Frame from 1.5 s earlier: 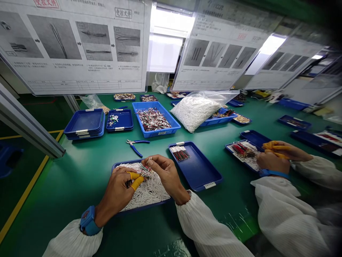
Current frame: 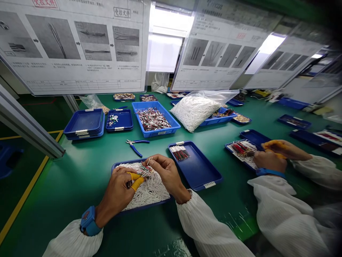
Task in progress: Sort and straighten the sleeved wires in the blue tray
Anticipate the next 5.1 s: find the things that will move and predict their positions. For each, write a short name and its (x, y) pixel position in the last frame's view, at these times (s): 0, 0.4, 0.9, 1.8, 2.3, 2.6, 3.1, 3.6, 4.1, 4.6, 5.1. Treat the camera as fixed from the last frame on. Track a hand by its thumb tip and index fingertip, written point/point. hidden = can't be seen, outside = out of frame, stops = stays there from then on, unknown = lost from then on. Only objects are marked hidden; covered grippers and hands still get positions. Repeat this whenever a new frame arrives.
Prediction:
bunch of short dark wires: (129, 183) (121, 179) (128, 183) (125, 184) (125, 184) (125, 180) (126, 174) (126, 174) (122, 172) (123, 174) (127, 181)
thin wire with white sleeves: (145, 168) (135, 165) (139, 172) (142, 169) (141, 173) (139, 168) (161, 151) (187, 151) hidden hidden hidden
left hand: (142, 179)/(143, 182) (137, 171)/(138, 170) (142, 178)/(144, 176) (139, 176)/(140, 173) (134, 175)/(138, 175) (128, 176)/(133, 179) (131, 172)/(130, 171) (130, 172)/(130, 171) (128, 168)/(128, 169) (130, 169)/(132, 164) (142, 174)/(143, 169)
right hand: (149, 160)/(146, 164) (157, 155)/(152, 154) (140, 170)/(141, 173) (141, 168)/(143, 172) (140, 169)/(140, 166) (148, 166)/(143, 160) (165, 152)/(162, 152) (191, 150)/(189, 151) (169, 152)/(167, 152) (143, 161)/(144, 165) (144, 159)/(144, 161)

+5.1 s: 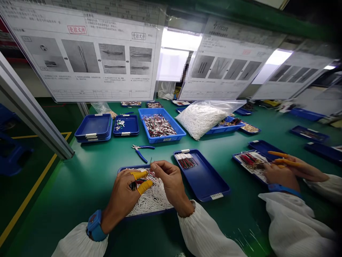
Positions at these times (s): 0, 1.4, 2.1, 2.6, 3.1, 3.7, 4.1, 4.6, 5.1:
bunch of short dark wires: (134, 186) (128, 181) (127, 180) (128, 181) (128, 181) (131, 184) (131, 184) (130, 183) (134, 187)
thin wire with white sleeves: (149, 171) (141, 171) (143, 169) (144, 168) (145, 169) (147, 171) (148, 171) (148, 171) (151, 173)
left hand: (148, 180)/(149, 175) (141, 178)/(141, 177) (137, 175)/(138, 174) (141, 176)/(142, 175) (142, 177)/(142, 175) (145, 180)/(146, 178) (145, 180)/(146, 177) (144, 179)/(145, 177) (147, 183)/(148, 182)
right hand: (152, 165)/(151, 167) (166, 159)/(165, 162) (149, 190)/(147, 193) (163, 161)/(162, 160) (163, 161)/(162, 160) (161, 162)/(158, 161) (158, 164)/(155, 164) (161, 162)/(156, 160) (160, 163)/(154, 162)

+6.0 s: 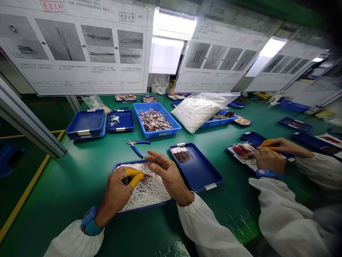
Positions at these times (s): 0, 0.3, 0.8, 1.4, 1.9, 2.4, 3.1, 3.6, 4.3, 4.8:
bunch of short dark wires: (127, 181) (127, 181) (128, 183) (127, 182) (127, 178) (127, 174) (127, 175) (124, 174) (126, 177) (126, 180)
thin wire with white sleeves: (145, 171) (143, 167) (142, 170) (140, 170) (139, 169) (161, 153) (187, 153) hidden hidden hidden
thin wire with white sleeves: hidden hidden hidden hidden hidden hidden hidden hidden (150, 157) (141, 166)
left hand: (142, 176)/(143, 174) (140, 175)/(143, 172) (140, 177)/(143, 174) (141, 175)/(140, 172) (132, 176)/(133, 186) (135, 173)/(127, 181) (132, 173)/(128, 180) (130, 170)/(130, 170) (136, 172)/(138, 168) (138, 173)/(141, 172)
right hand: (150, 165)/(148, 152) (143, 169)/(141, 164) (142, 171)/(142, 170) (142, 170)/(141, 175) (148, 168)/(140, 161) (166, 155)/(162, 156) (190, 151)/(188, 152) (162, 161)/(158, 160) (152, 159)/(151, 160) (145, 164)/(144, 164)

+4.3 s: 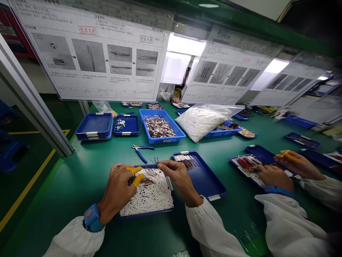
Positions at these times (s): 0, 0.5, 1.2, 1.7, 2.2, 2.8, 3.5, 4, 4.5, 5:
bunch of short dark wires: (131, 180) (132, 183) (133, 185) (129, 182) (135, 189) (136, 193) (130, 182) stops
thin wire with white sleeves: (156, 162) (146, 170) (147, 173) (143, 170) (150, 175) (154, 178) (146, 170) stops
left hand: (141, 176)/(143, 172) (144, 178)/(146, 177) (142, 181)/(148, 179) (139, 178)/(142, 176) (147, 185)/(150, 183) (150, 187)/(153, 188) (139, 177)/(141, 176) (141, 179)/(144, 177) (143, 178)/(147, 174) (145, 177)/(146, 173)
right hand: (158, 164)/(156, 165) (151, 169)/(150, 169) (148, 174)/(148, 176) (154, 176)/(153, 174) (156, 168)/(156, 166) (157, 167)/(159, 173) (149, 192)/(153, 190) (156, 176)/(156, 180) (147, 181)/(145, 183) (150, 177)/(149, 176)

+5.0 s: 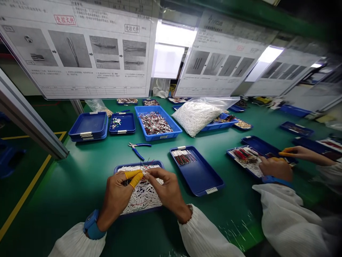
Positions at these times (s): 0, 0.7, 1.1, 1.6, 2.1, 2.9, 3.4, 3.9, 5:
bunch of short dark wires: (126, 183) (129, 184) (129, 184) (129, 184) (129, 184) (129, 184) (134, 184) (131, 183) (129, 186)
left hand: (141, 175)/(142, 170) (144, 179)/(145, 175) (144, 178)/(145, 175) (144, 179)/(146, 175) (144, 178)/(145, 175) (144, 179)/(145, 176) (148, 178)/(148, 176) (145, 176)/(147, 176) (143, 180)/(145, 178)
right hand: (146, 175)/(145, 173) (164, 158)/(166, 158) (162, 161)/(164, 160) stops

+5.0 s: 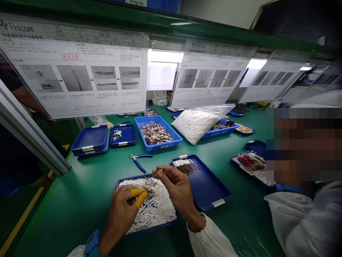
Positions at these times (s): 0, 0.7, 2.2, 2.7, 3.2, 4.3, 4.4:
bunch of short dark wires: (131, 201) (134, 203) hidden hidden (118, 194) (126, 198) (126, 197)
thin wire with white sleeves: (148, 185) (151, 187) hidden hidden hidden (144, 178) (144, 177)

